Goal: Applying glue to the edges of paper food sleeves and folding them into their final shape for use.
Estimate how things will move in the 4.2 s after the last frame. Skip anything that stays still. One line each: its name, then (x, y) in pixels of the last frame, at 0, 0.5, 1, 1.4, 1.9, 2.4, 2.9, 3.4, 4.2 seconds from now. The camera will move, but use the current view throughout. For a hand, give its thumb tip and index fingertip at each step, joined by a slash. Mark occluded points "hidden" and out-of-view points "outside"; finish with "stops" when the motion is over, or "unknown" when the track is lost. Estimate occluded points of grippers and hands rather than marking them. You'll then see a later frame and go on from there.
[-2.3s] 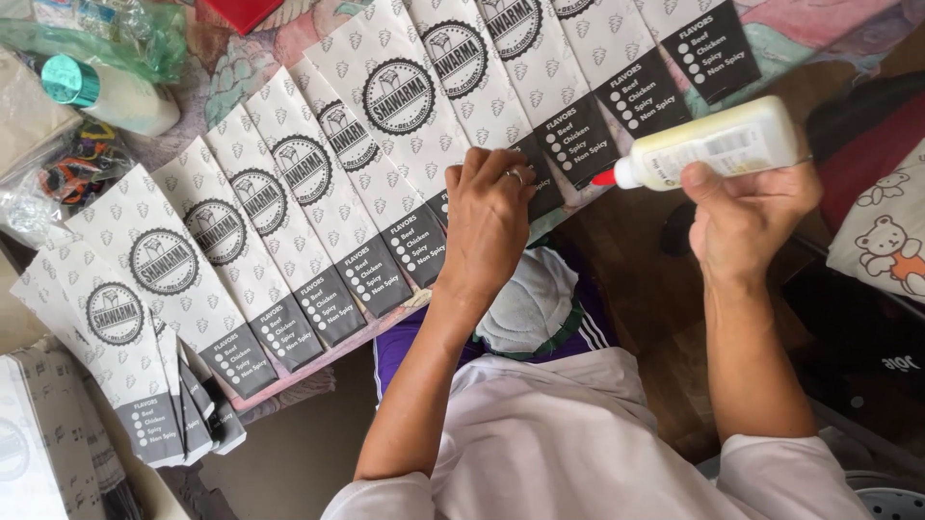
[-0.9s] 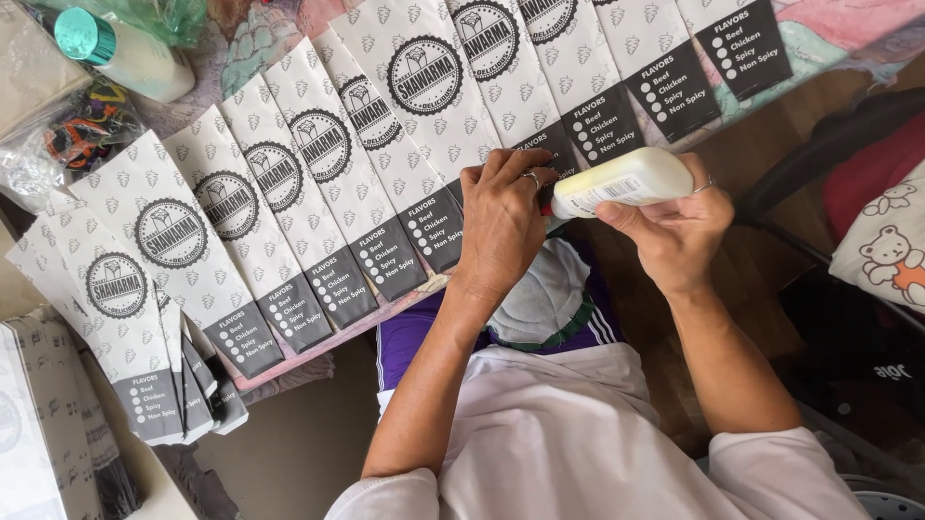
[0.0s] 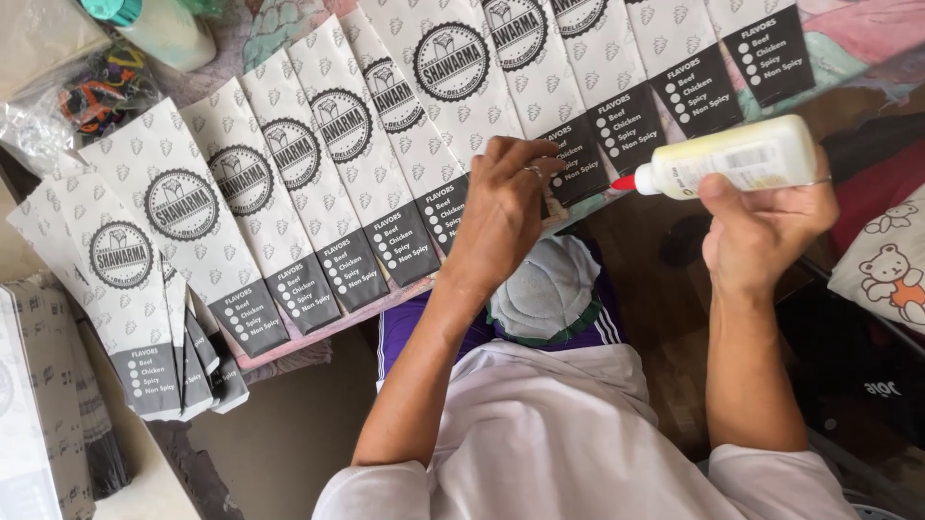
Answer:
white glue bottle with red tip: (730, 160) (622, 184) (621, 184) (607, 190) (650, 172) (563, 195) (535, 216) (542, 212) (536, 208)
left hand: (535, 176)/(557, 164) (529, 236)/(521, 201) (535, 234)/(521, 201) (515, 210)/(523, 202) (487, 211)/(520, 200) (460, 248)/(459, 231) (474, 267)/(456, 237) (454, 241)/(458, 235) (403, 260)/(406, 259)
right hand: (700, 174)/(755, 141) (604, 206)/(643, 165) (602, 206)/(640, 168) (588, 210)/(624, 178) (629, 191)/(671, 152) (551, 218)/(584, 180) (521, 237)/(550, 204) (525, 230)/(557, 200) (525, 230)/(552, 186)

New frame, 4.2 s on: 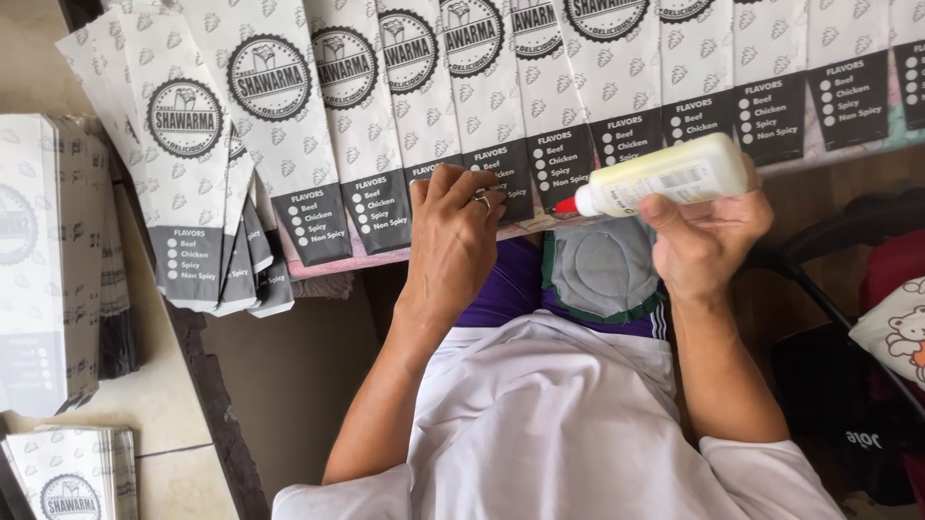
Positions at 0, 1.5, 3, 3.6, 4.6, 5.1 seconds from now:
white glue bottle with red tip: (665, 178) (610, 193) (528, 205) (567, 198) (488, 200) (424, 217)
left hand: (499, 201)/(502, 201) (467, 211)/(498, 205) (431, 231)/(429, 220) (389, 218)/(403, 214) (378, 255)/(367, 240) (352, 248)/(369, 244)
right hand: (646, 198)/(691, 157) (593, 212)/(633, 176) (517, 226)/(549, 195) (551, 217)/(589, 181) (475, 223)/(503, 188) (420, 238)/(441, 207)

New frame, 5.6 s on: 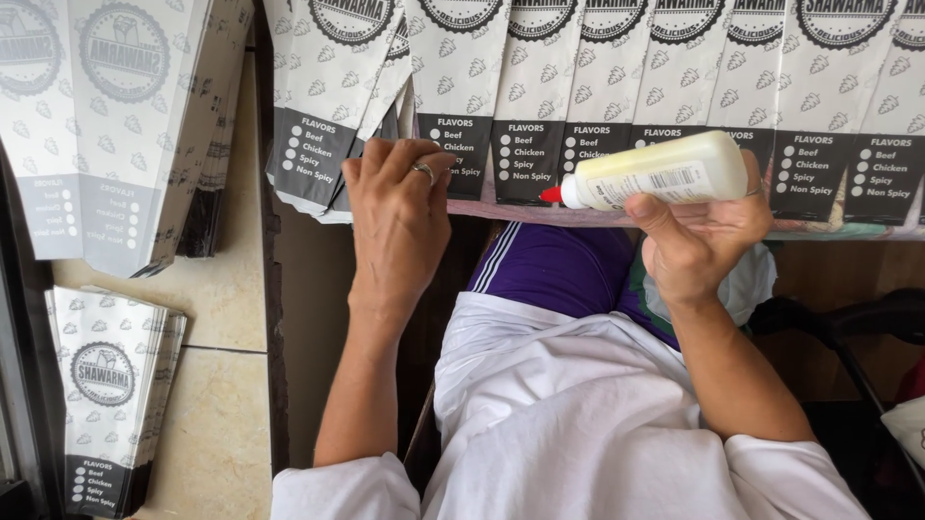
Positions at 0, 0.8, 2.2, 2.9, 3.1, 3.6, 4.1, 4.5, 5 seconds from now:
white glue bottle with red tip: (658, 173) (498, 172) (507, 170) (854, 141) outside outside outside stops
left hand: (442, 170)/(456, 166) (431, 205)/(436, 173) (399, 176)/(435, 173) (438, 207)/(472, 191) (528, 195)/(547, 183) outside outside outside outside
right hand: (631, 196)/(683, 160) (522, 185)/(559, 152) (533, 184)/(569, 150) (704, 171)/(729, 142) outside outside outside outside outside

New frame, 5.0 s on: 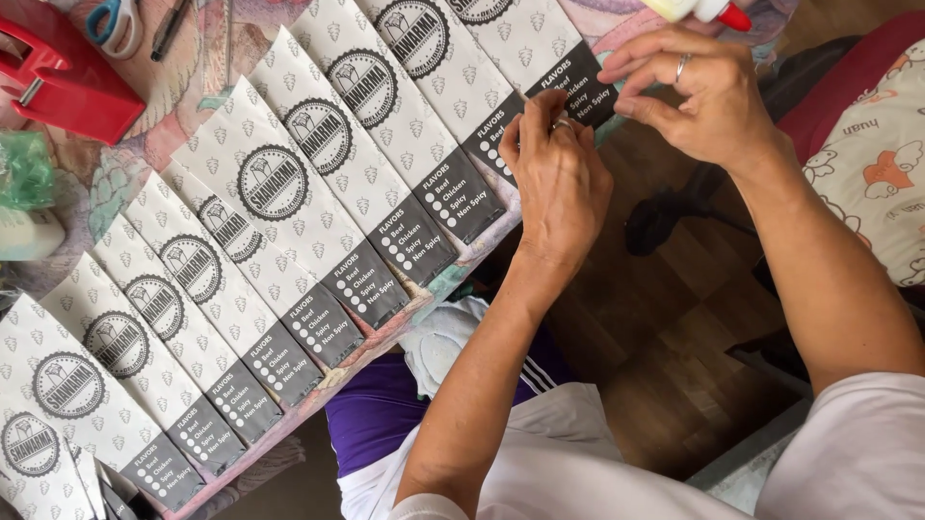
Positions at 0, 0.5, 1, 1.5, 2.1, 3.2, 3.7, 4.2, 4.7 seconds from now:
left hand: (577, 135)/(579, 140) (568, 138)/(575, 124) (595, 100)/(579, 78) (585, 111)/(594, 81) (591, 93)/(596, 72) (572, 124)/(578, 88) (564, 116)/(567, 77) (562, 130)/(577, 76) (534, 187)/(523, 166)
right hand: (603, 100)/(619, 96) (591, 91)/(624, 70) (605, 72)/(625, 61) (609, 62)/(614, 53) (621, 49)/(621, 45) (616, 72)/(615, 59) (581, 96)/(611, 58) (634, 67)/(619, 56) (541, 169)/(527, 150)

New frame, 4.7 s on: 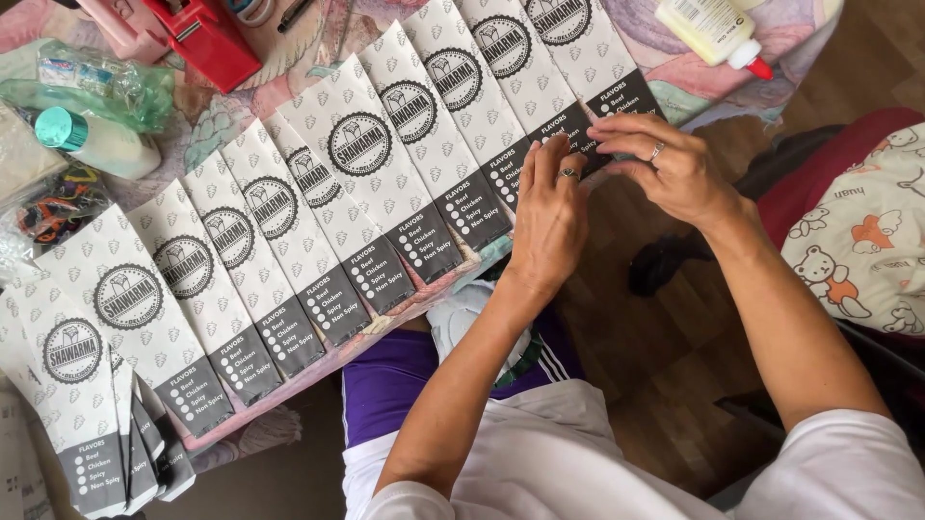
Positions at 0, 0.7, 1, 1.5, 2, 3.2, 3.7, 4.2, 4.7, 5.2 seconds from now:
left hand: (585, 186)/(580, 164) (567, 180)/(574, 190) (567, 174)/(568, 173) (551, 189)/(565, 164) (575, 183)/(567, 154) (541, 211)/(542, 191) (532, 216)/(525, 212) (519, 209)/(524, 213) (515, 215)/(507, 196) (537, 207)/(519, 188)
right hand: (599, 164)/(591, 146) (607, 152)/(604, 157) (597, 149)/(610, 150) (602, 133)/(612, 139) (605, 142)/(609, 136) (567, 175)/(560, 159) (552, 198)/(547, 191) (548, 184)/(553, 186) (532, 181)/(553, 165) (546, 169)/(552, 169)

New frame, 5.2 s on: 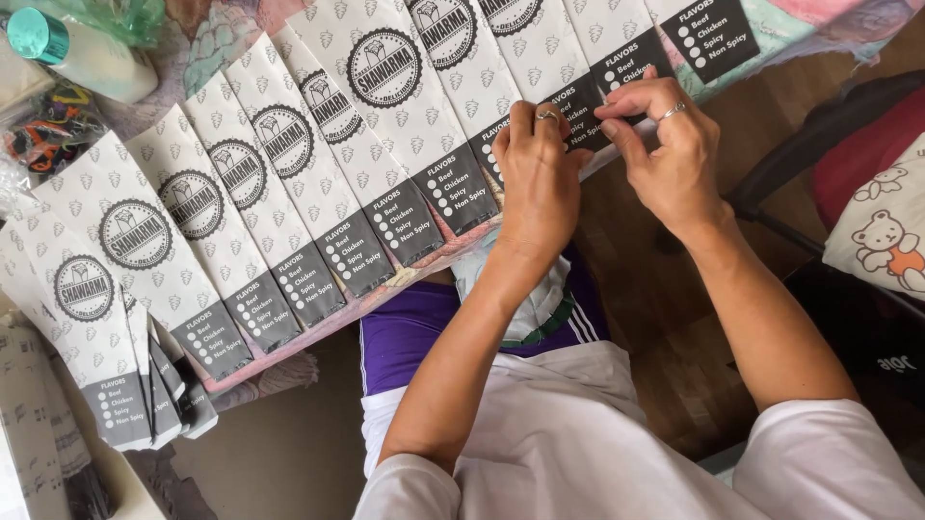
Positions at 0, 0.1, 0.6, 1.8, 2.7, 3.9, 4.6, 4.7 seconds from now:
left hand: (584, 158)/(568, 135) (570, 170)/(565, 135) (585, 147)/(570, 136) (523, 206)/(515, 202) (506, 206)/(495, 179) (528, 191)/(511, 183) (468, 239)/(458, 232) (466, 243)/(462, 238)
right hand: (606, 113)/(615, 113) (613, 111)/(613, 112) (606, 111)/(608, 114) (548, 186)/(546, 179) (528, 165)/(556, 160) (531, 156)/(548, 153) (484, 223)/(484, 213) (489, 221)/(489, 214)

